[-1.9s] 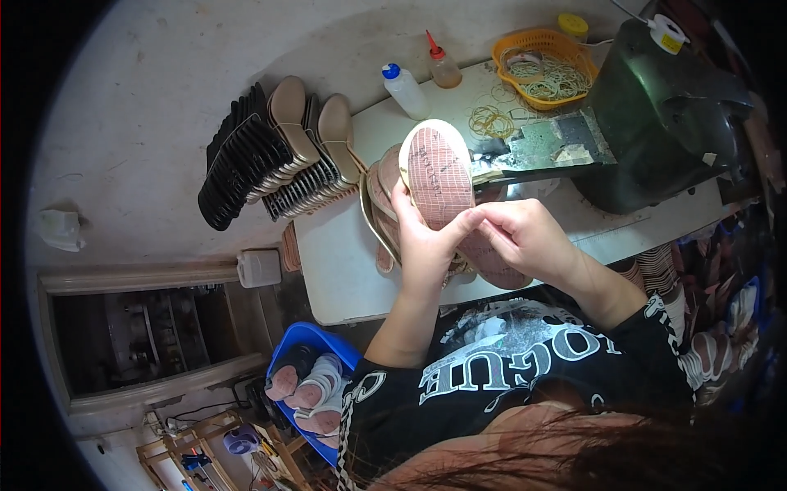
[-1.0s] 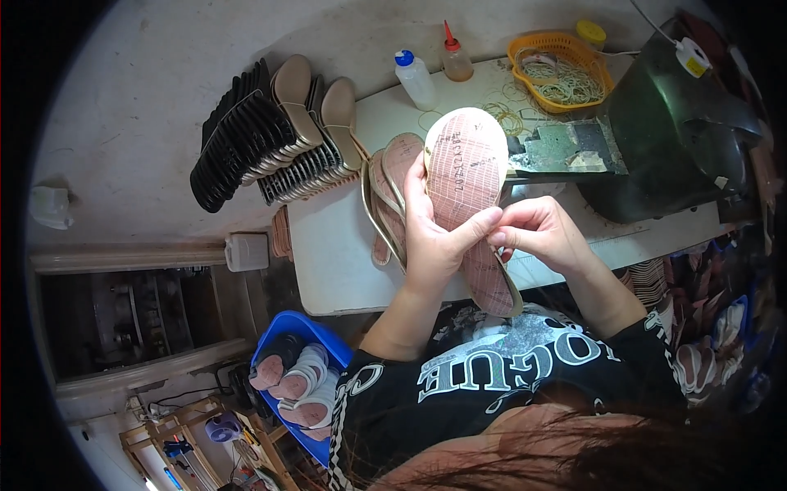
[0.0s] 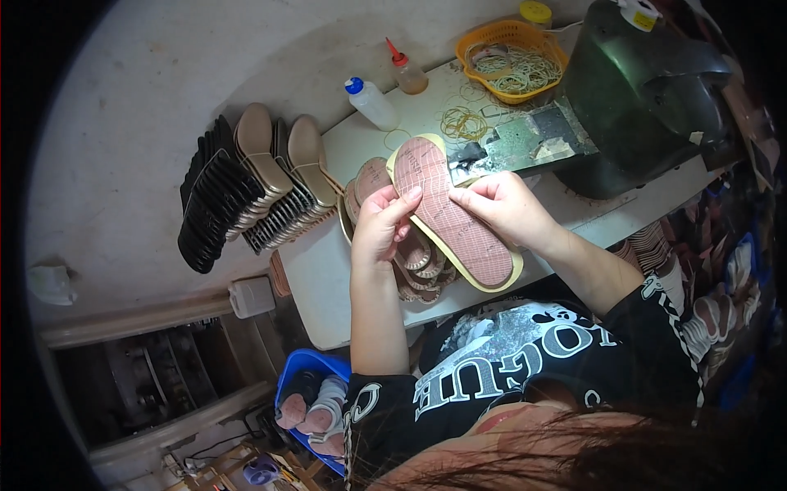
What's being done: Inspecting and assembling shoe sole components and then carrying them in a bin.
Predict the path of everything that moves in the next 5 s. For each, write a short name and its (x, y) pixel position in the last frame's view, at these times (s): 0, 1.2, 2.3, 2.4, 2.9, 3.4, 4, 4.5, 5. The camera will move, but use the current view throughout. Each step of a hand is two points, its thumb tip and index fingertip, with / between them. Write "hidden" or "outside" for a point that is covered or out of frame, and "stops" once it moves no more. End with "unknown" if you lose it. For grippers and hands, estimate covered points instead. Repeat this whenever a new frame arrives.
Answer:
pink insole with gold edging: (450, 215) (440, 182) (411, 197) (407, 204) (430, 244) (463, 215) (444, 192) (439, 186) (425, 175)
left hand: (416, 191)/(417, 193) (435, 184)/(438, 148) (439, 181)/(419, 181) (439, 183)/(416, 188) (443, 179)/(435, 203) (437, 154)/(416, 189) (450, 183)/(444, 167) (431, 160)/(407, 144) (424, 164)/(419, 152)
right hand: (454, 197)/(455, 212) (449, 195)/(431, 202) (461, 178)/(437, 197) (459, 174)/(437, 194) (451, 190)/(442, 199) (470, 241)/(459, 232) (468, 226)/(457, 218) (457, 230)/(446, 234) (456, 195)/(438, 205)

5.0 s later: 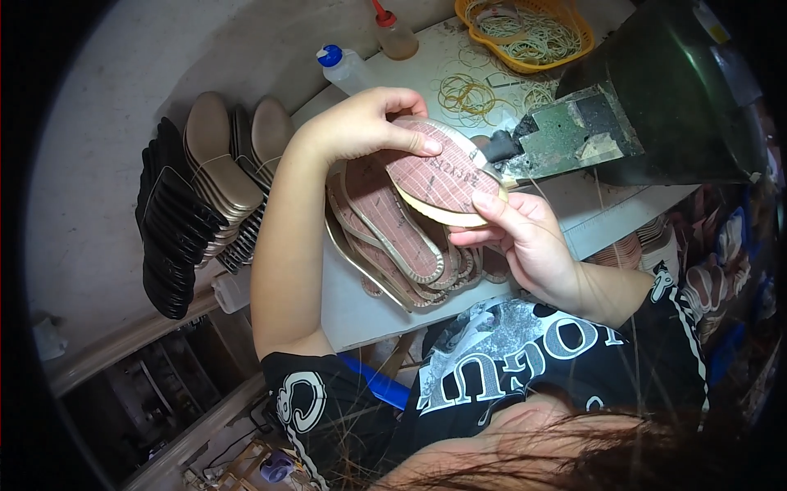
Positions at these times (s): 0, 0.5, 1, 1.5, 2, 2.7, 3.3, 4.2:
pink insole with gold edging: (437, 169) (404, 202) (463, 245) (486, 217) (466, 187) (399, 214) hidden hidden
stack of gold-edged insoles: (396, 236) (396, 236) (396, 236) (396, 236) (396, 236) (396, 219) (389, 229) (375, 268)
left hand: (433, 153)/(422, 135) (424, 179)/(395, 173) (467, 197)/(446, 211) (469, 202)/(444, 221) (435, 146)/(428, 160) (378, 237)/(350, 227) (379, 271)/(367, 253) (389, 295)/(378, 287)
right hand: (482, 200)/(456, 209) (482, 183)/(462, 198) (486, 207)/(474, 206) (498, 226)/(486, 220) (519, 229)/(504, 238) (429, 260)/(432, 208) (436, 286)/(419, 237) (397, 320)/(385, 264)

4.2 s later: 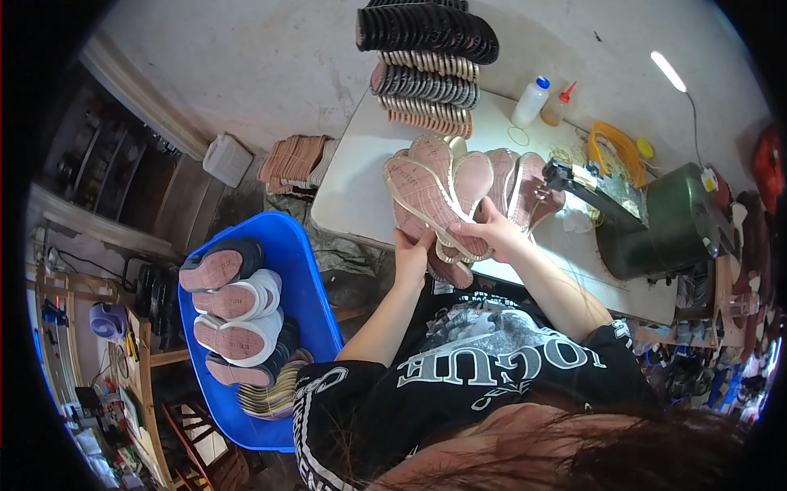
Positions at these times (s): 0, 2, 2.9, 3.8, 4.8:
left hand: (431, 227)/(416, 221) (414, 203)/(407, 190) (440, 204)/(408, 166) (417, 204)/(381, 168) (446, 208)/(380, 165)
right hand: (456, 226)/(463, 196) (427, 217)/(440, 181) (533, 232)/(541, 232) (476, 192)/(479, 183) (473, 185)/(472, 167)

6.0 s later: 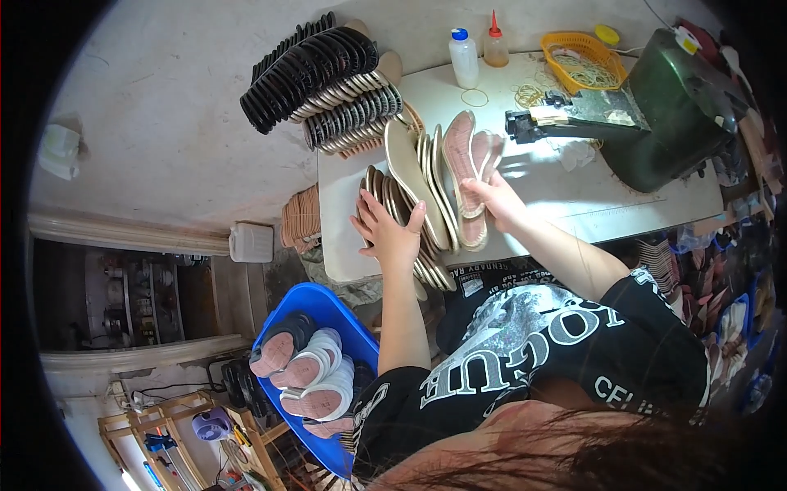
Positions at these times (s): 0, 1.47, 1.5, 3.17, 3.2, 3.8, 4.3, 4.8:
stack of gold-edged insoles: (424, 203) (442, 228) (444, 229) (454, 212) (455, 212) (446, 213) (444, 209) (431, 212)
left hand: (425, 208)/(363, 195) (415, 245)/(378, 230) (422, 251)/(383, 234) (443, 238)/(455, 253) (441, 240)/(454, 254) (438, 230)/(388, 227) (446, 261)/(355, 245) (444, 256)/(368, 247)
right hand: (469, 182)/(466, 166) (458, 215)/(456, 191) (465, 218)/(459, 194) (430, 167)/(461, 156) (431, 168)/(463, 158) (463, 202)/(483, 188) (468, 231)/(474, 181) (463, 226)/(476, 170)

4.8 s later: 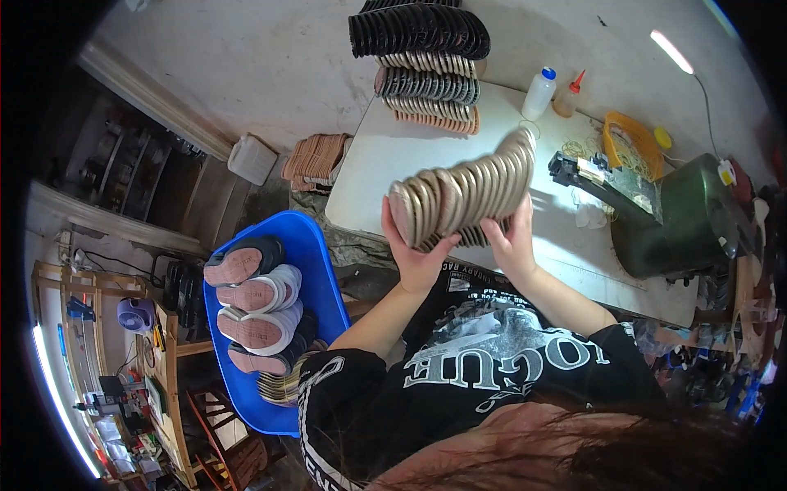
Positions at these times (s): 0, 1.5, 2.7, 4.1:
stack of gold-edged insoles: (462, 196) (467, 252) (476, 257) (471, 250)
left hand: (456, 238)/(390, 199) (385, 217)/(390, 219) (489, 220)/(476, 219) (531, 204)/(528, 187)
right hand: (484, 222)/(516, 182) (439, 220)/(463, 210) (555, 228)/(547, 227) (535, 188)/(536, 204)

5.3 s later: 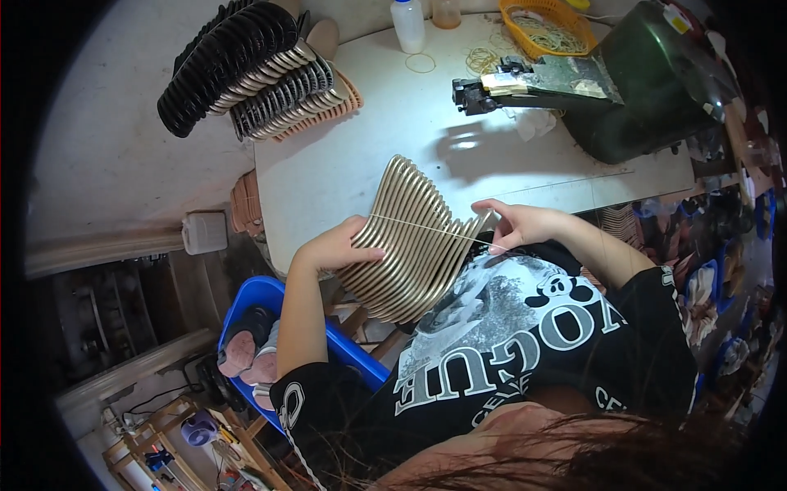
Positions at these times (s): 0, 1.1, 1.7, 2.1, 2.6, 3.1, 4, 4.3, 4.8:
stack of gold-edged insoles: (409, 243) (329, 218) (350, 202) (360, 185) (372, 190) (370, 194) (256, 151) (185, 29) (212, 37)
thin rubber band: (424, 228) hidden hidden (370, 217) (375, 189) (373, 192) (281, 178) (161, 6) (197, 19)
left hand: (381, 258)/(380, 230) (336, 255)/(312, 211) (352, 240)/(308, 201) (356, 228)/(339, 207) (321, 225)/(322, 190) (354, 207)/(343, 197) (243, 210)/(232, 163) (122, 53)/(137, 48) (142, 92)/(182, 63)
right hand: (492, 255)/(477, 212) (408, 211)/(389, 156) (392, 208)/(380, 132) (404, 207)/(397, 156) (442, 158)/(410, 133) (402, 192)/(421, 185) (294, 127)/(310, 24) outside outside

